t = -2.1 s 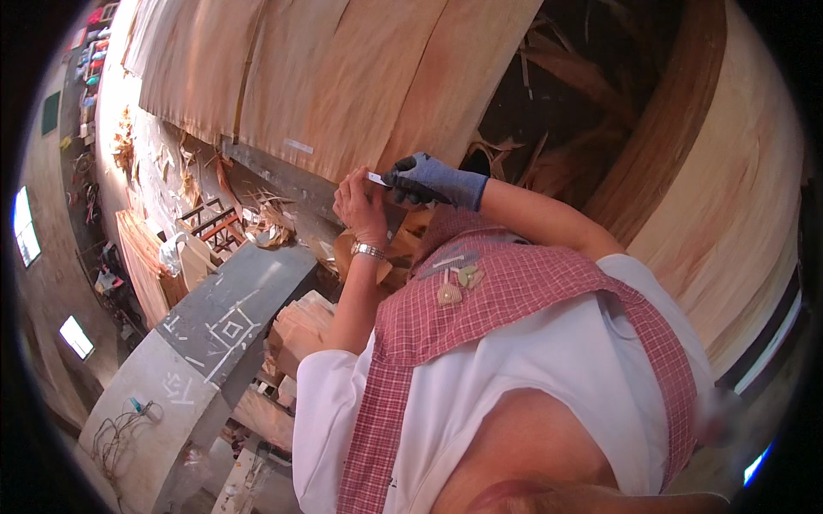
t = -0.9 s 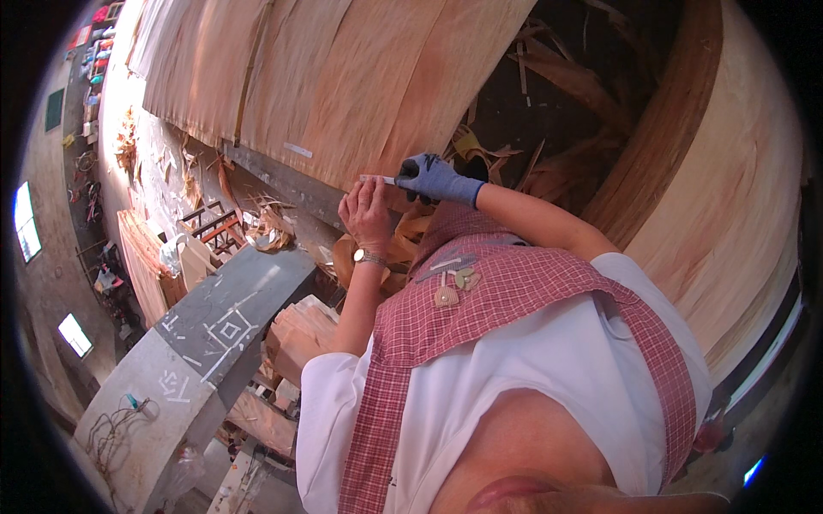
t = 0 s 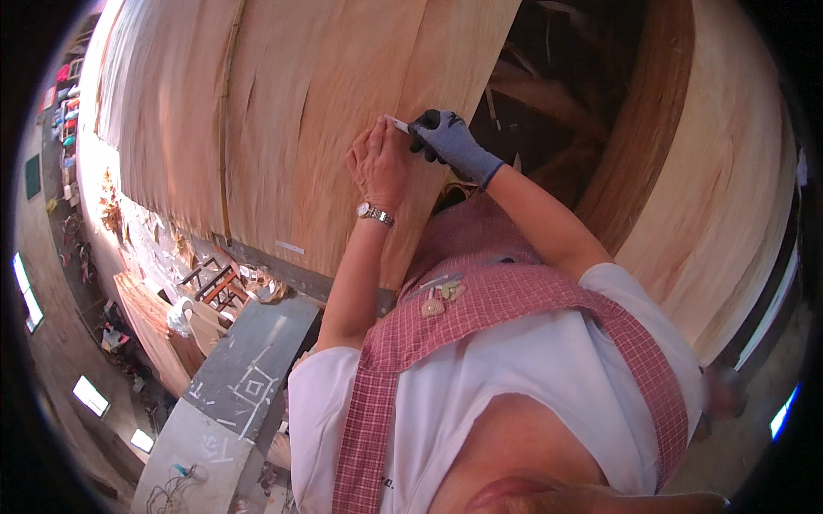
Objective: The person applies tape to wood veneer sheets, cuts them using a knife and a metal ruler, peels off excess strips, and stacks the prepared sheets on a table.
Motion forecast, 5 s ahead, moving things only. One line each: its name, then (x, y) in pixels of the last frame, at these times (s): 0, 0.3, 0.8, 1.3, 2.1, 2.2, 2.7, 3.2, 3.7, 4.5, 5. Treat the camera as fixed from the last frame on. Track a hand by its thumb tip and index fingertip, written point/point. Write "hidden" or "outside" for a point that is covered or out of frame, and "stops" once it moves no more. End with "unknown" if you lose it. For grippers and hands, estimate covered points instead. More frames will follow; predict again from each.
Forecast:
white tape strip: (399, 125) (415, 104) (441, 75) (446, 67) outside outside outside outside outside outside outside
left hand: (394, 146)/(389, 118) (398, 160)/(402, 132) (343, 92)/(325, 80) (334, 62)/(326, 54) outside outside outside outside outside outside outside
right hand: (411, 126)/(416, 132) (430, 117)/(437, 109) (327, 51)/(339, 57) (337, 45)/(355, 52) outside outside outside outside outside outside outside

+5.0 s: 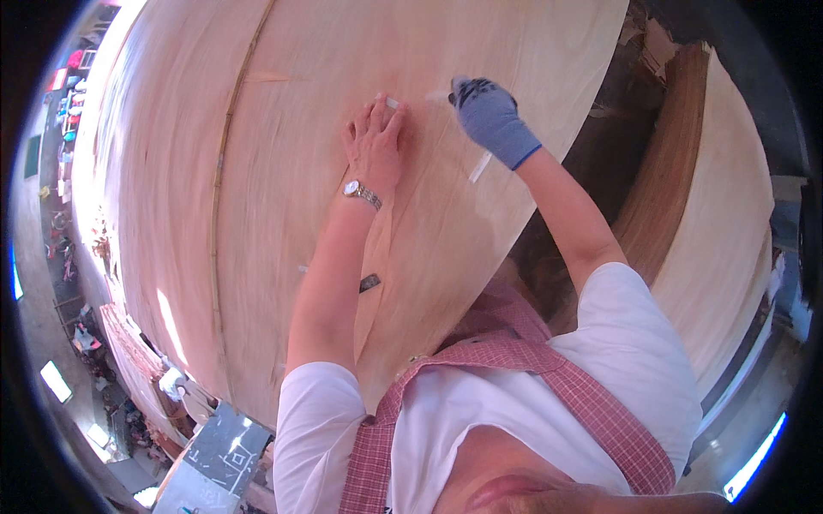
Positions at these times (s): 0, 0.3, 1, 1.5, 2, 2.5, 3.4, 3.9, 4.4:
white tape strip: (481, 167) (353, 141) (443, 193) (424, 180) (407, 228) (331, 255) (373, 333) hidden hidden
black utility knife: (368, 283) (368, 283) (368, 283) (368, 283) (368, 283) (346, 286) stops
left hand: (399, 130)/(402, 105) (308, 154)/(290, 143) (359, 189)/(354, 164) (408, 191)/(403, 163) (407, 253)/(400, 227) (364, 290)/(351, 270) (364, 357)/(356, 344) (375, 355)/(367, 343) (298, 382)/(274, 378)
right hand: (446, 101)/(460, 98) (377, 143)/(379, 152) (387, 156)/(402, 145) (435, 189)/(439, 187) (414, 229)/(423, 225) (352, 262)/(352, 258) (378, 333)/(380, 330) (391, 315)/(393, 306) (287, 373)/(293, 364)

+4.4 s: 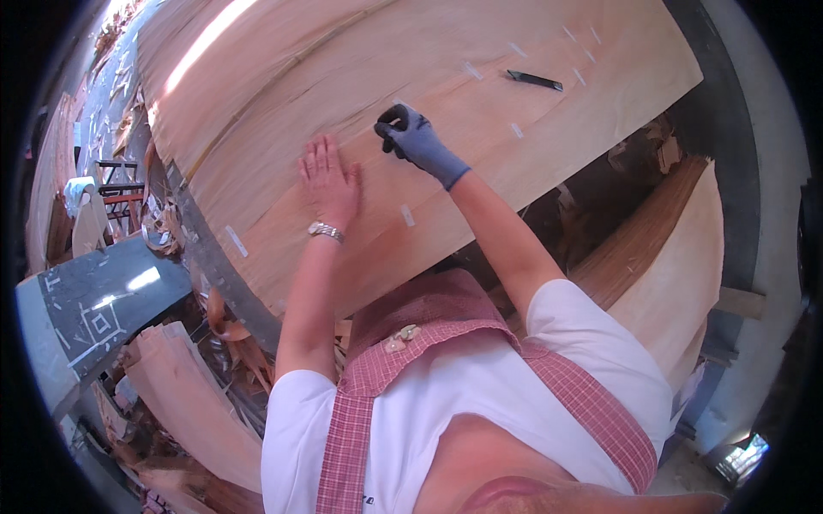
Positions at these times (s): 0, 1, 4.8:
right hand: (377, 128)/(384, 129) (532, 91)/(525, 82) unknown

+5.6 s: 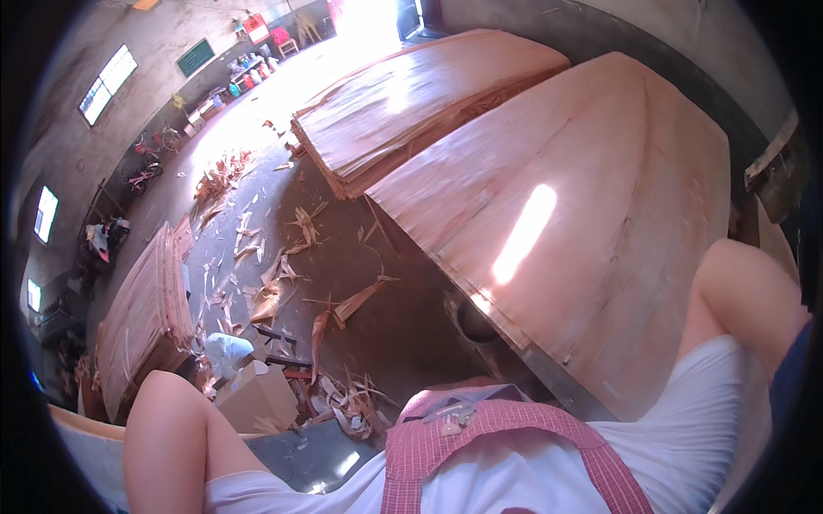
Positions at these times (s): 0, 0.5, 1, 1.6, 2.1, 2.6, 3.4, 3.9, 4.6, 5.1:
black utility knife: hidden (610, 286) (575, 353) (590, 397) (615, 400) (656, 394) hidden hidden hidden hidden
large taped veneer sheet: (617, 199) (617, 199) (604, 203) (655, 253) (673, 269) (691, 269) (752, 385) (760, 409) hidden hidden
torn veneer offcut strip: hidden hidden hidden hidden hidden hidden (709, 353) (710, 376) (729, 440) (694, 468)

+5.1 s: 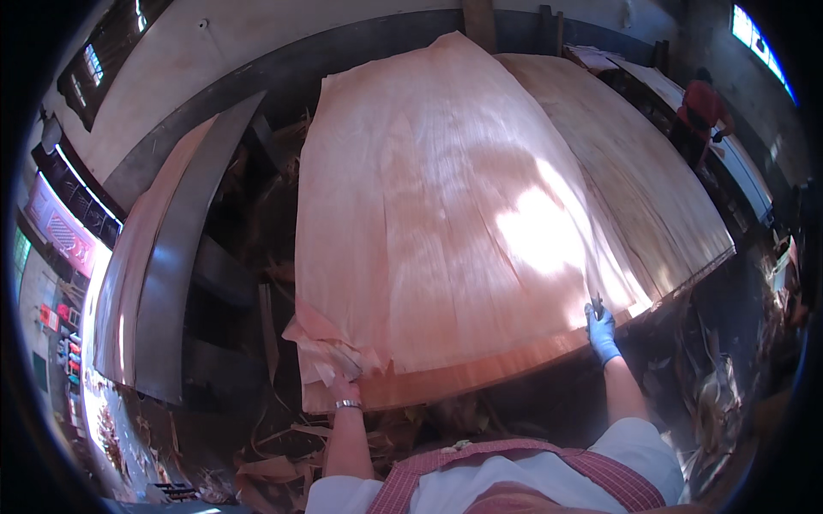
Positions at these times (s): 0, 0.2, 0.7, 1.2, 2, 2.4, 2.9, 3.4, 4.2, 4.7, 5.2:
black utility knife: (598, 306) (600, 321) (598, 324) (594, 332) (594, 333) (593, 334) (596, 332) (606, 327) (599, 329) (598, 334) hidden
large taped veneer sheet: (444, 199) (455, 204) (448, 213) (446, 266) (446, 281) (443, 279) (428, 287) (426, 290) (463, 291) (481, 275) (267, 287)
torn veneer offcut strip: (328, 344) (338, 349) (339, 356) (342, 367) (341, 361) (330, 384) hidden hidden hidden hidden hidden
left hand: (334, 365)/(332, 362) (354, 372)/(347, 370) (367, 380)/(357, 379) (366, 401)/(374, 409) (414, 376)/(412, 373) (365, 420)/(362, 422) (346, 397)/(352, 401) (347, 392)/(350, 399) (345, 404)/(350, 409) (340, 403)/(346, 407) (428, 387)/(408, 363)
right hand: (587, 307)/(591, 305) (591, 322)/(598, 318) (591, 323)/(599, 316) (588, 332)/(595, 324) (586, 332)/(593, 334) (585, 332)/(592, 334) (589, 331)/(597, 325) (601, 332)/(608, 318) (594, 334)/(601, 323) (594, 337)/(604, 325) (605, 367)/(613, 371)

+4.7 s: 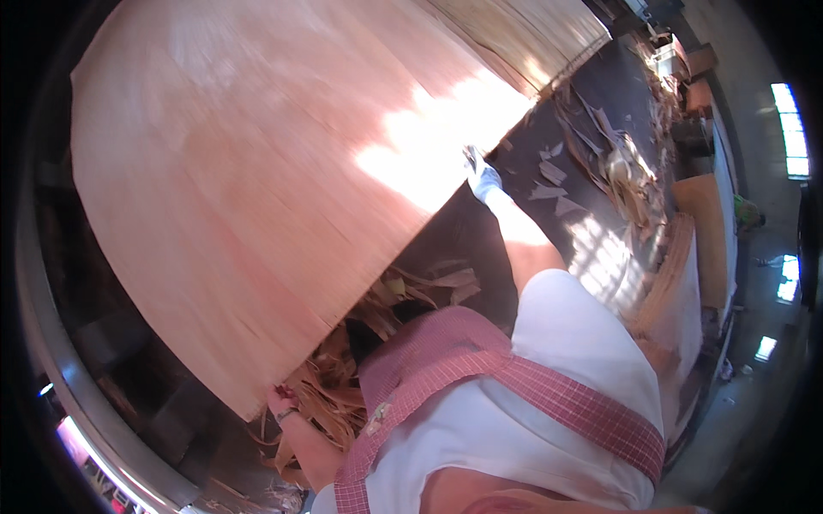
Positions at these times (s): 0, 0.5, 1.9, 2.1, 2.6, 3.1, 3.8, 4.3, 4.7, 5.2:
black utility knife: (469, 157) hidden hidden hidden hidden (171, 486) (160, 481) (157, 475) (153, 482) (147, 492)
long bamboo stick: hidden (453, 113) (178, 202) (118, 282) (80, 430) (118, 477) (134, 498) stops
large taped veneer sheet: (283, 167) (119, 401) (119, 401) (119, 401) (119, 401) (119, 401) hidden hidden hidden hidden
red-streaked veneer sheet: (87, 410) (87, 410) (87, 410) (87, 410) (87, 410) (87, 410) (115, 474) (116, 471) (119, 478) (124, 492)
left hand: (266, 382)/(273, 381) (315, 323)/(279, 311) (299, 456)/(286, 452) (291, 477)/(285, 474) (258, 503)/(259, 500) outside outside stops
right hand: (466, 162)/(473, 144) (497, 194)/(508, 193) (237, 249)/(248, 257) (184, 319)/(195, 316) (128, 439)/(135, 436) (158, 484)/(161, 482) (162, 484)/(149, 471) (159, 478)/(152, 470) (157, 485)/(157, 481) (151, 495)/(154, 495)

